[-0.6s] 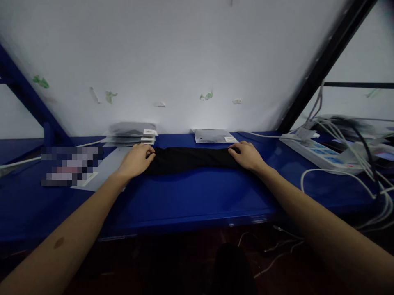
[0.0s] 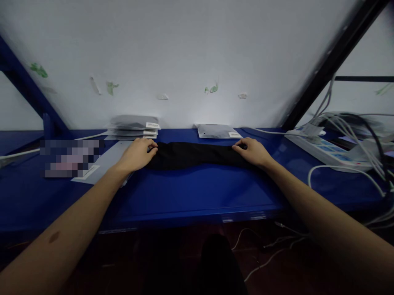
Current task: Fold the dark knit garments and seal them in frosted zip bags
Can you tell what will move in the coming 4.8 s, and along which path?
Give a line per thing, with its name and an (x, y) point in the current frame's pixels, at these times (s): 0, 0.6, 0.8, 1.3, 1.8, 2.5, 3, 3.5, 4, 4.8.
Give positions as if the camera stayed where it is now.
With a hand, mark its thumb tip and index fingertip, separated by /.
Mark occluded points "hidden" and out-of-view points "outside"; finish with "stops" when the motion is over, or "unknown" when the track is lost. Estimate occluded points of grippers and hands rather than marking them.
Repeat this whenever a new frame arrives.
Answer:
black knit garment: (195, 154) (195, 154) (195, 155) (196, 155) (195, 155) (213, 158) (188, 162) (209, 169) (219, 179) (216, 188)
frosted zip bag with white label: (108, 161) (108, 161) (108, 161) (108, 161) (108, 161) (108, 161) (108, 161) (108, 161) (108, 161) (171, 142)
left hand: (156, 149)/(158, 148) (155, 149)/(157, 149) (155, 149)/(157, 149) (155, 150)/(158, 149) (157, 144)/(160, 143) (221, 186)/(215, 180) (223, 190)/(219, 190) (236, 213)/(220, 206) (211, 184)/(214, 186) (174, 165)/(177, 166)
right hand: (234, 146)/(234, 149) (232, 146)/(232, 149) (233, 146)/(233, 150) (235, 146)/(235, 148) (235, 145)/(234, 147) (251, 129)/(247, 131) (183, 142)/(181, 140) (206, 156)/(198, 146) (222, 166)/(219, 164) (221, 167)/(217, 167)

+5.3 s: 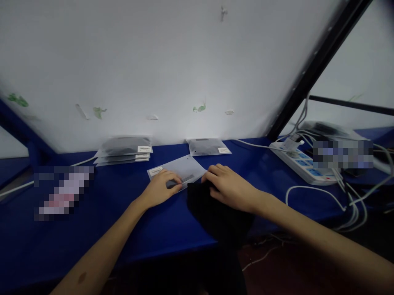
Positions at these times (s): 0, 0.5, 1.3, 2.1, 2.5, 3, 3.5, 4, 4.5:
black knit garment: (217, 211) (191, 199) (187, 190) (190, 182) (187, 178) (181, 170) (183, 170) (186, 167) (186, 162)
frosted zip bag with white label: (177, 173) (172, 167) (178, 162) (179, 165) (178, 165) (176, 159) (177, 164) (181, 163) (185, 158)
left hand: (181, 185)/(182, 185) (171, 185)/(173, 187) (170, 180)/(170, 180) (175, 187)/(174, 190) (171, 183)/(175, 181) (174, 183)/(168, 170) (167, 179)/(170, 172) (169, 182)/(176, 175) (175, 180)/(179, 180)
right hand: (213, 188)/(204, 185) (186, 181)/(182, 182) (183, 183)/(179, 180) (185, 203)/(178, 190) (177, 187)/(171, 184) (193, 174)/(190, 162) (202, 166)/(195, 163) (206, 163)/(200, 158) (182, 182)/(181, 176)

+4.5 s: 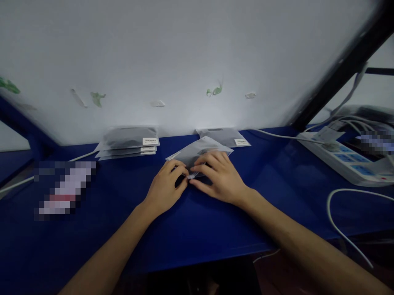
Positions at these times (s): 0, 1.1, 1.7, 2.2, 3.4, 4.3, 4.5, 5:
black knit garment: (197, 156) (192, 157) (190, 189) (185, 197) (134, 123) hidden hidden hidden
frosted zip bag with white label: (198, 152) (186, 157) (187, 187) (182, 197) (135, 125) (128, 131) stops
frosted zip bag with white label: (223, 137) (223, 137) (223, 137) (223, 137) (223, 137) (223, 137) (215, 141) (192, 152)
navy knit garment: hidden hidden hidden hidden hidden hidden (214, 141) (195, 150)
left hand: (185, 177)/(189, 177) (179, 166)/(184, 172) (204, 194)/(202, 181) (199, 192)/(196, 171) (106, 107)/(102, 116) (192, 171)/(196, 169) (190, 172)/(193, 170) (186, 161)/(188, 149)
right hand: (193, 180)/(192, 173) (200, 164)/(200, 166) (212, 162)/(205, 159) (215, 158)/(211, 158) (220, 156)/(218, 158) (242, 150)/(246, 141) (241, 150)/(239, 144) (209, 169)/(206, 168)

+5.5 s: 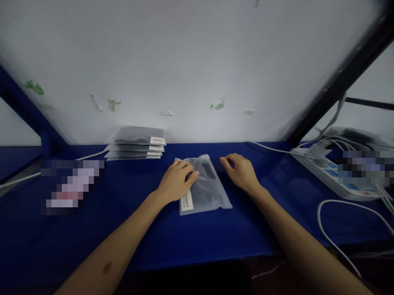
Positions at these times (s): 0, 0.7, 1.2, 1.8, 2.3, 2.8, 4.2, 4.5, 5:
frosted zip bag with white label: (201, 185) (203, 199) (203, 199) (192, 190) (191, 188) (193, 189) (184, 187) (175, 187) (153, 194)
navy knit garment: (201, 184) (202, 197) (203, 197) (192, 187) (193, 185) (193, 185) (223, 170) (216, 163) (207, 168)
left hand: (198, 172)/(195, 177) (215, 194)/(212, 174) (215, 192)/(211, 173) (200, 181)/(197, 166) (196, 176)/(196, 163) (197, 177)/(196, 164) (188, 179)/(199, 169) (191, 175)/(197, 172) (187, 169)/(188, 171)
right hand: (221, 159)/(222, 164) (215, 165)/(218, 172) (225, 206)/(232, 217) (212, 168)/(213, 170) (210, 169)/(207, 168) (206, 165)/(206, 167) (229, 155)/(233, 152) (205, 167)/(214, 166) (200, 170)/(208, 176)

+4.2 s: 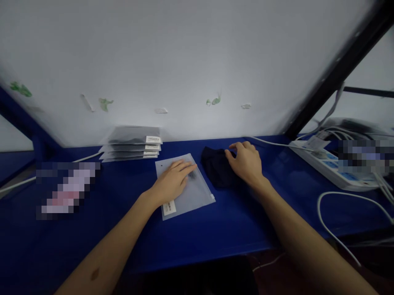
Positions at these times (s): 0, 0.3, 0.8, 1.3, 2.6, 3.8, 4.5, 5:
frosted zip bag with white label: (182, 186) (172, 186) (152, 194) (127, 198) stops
navy knit garment: (220, 167) (213, 161) (204, 166) (201, 167) (206, 160) (201, 163) (199, 164) (201, 167)
left hand: (186, 178)/(196, 168) (188, 173)/(194, 170) (185, 168)/(185, 170) (193, 177)/(191, 175) (194, 174)/(193, 175) (170, 167)/(171, 166) (166, 166)/(166, 165) (166, 163)/(164, 166)
right hand: (227, 151)/(231, 149) (203, 165)/(212, 163) (198, 168)/(206, 174) (203, 163)/(207, 167) (218, 152)/(219, 140) (232, 156)/(231, 156) (232, 155)/(232, 152) (237, 155)/(235, 150)

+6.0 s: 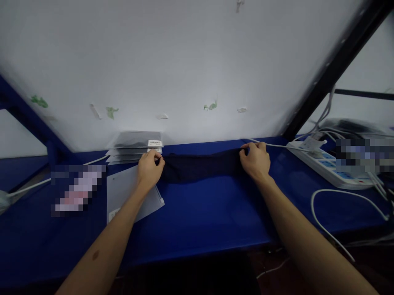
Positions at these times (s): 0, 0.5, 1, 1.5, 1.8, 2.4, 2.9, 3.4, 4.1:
navy knit garment: (201, 166) (207, 168) (210, 182) (211, 185) (210, 186) (210, 186) (216, 187) (214, 192) (209, 187)
left hand: (161, 159)/(162, 159) (160, 167)/(160, 167) (160, 211)/(167, 201) (165, 214)/(169, 209) (168, 217)/(169, 210) (166, 207)/(167, 204) (195, 175)/(194, 171) (191, 174)/(192, 174) (187, 167)/(187, 162)
right hand: (243, 150)/(242, 148) (253, 158)/(252, 157) (266, 199)/(264, 195) (271, 200)/(270, 203) (268, 205)/(261, 192) (266, 200)/(265, 192) (241, 170)/(237, 167) (242, 169)/(238, 171) (228, 158)/(224, 156)

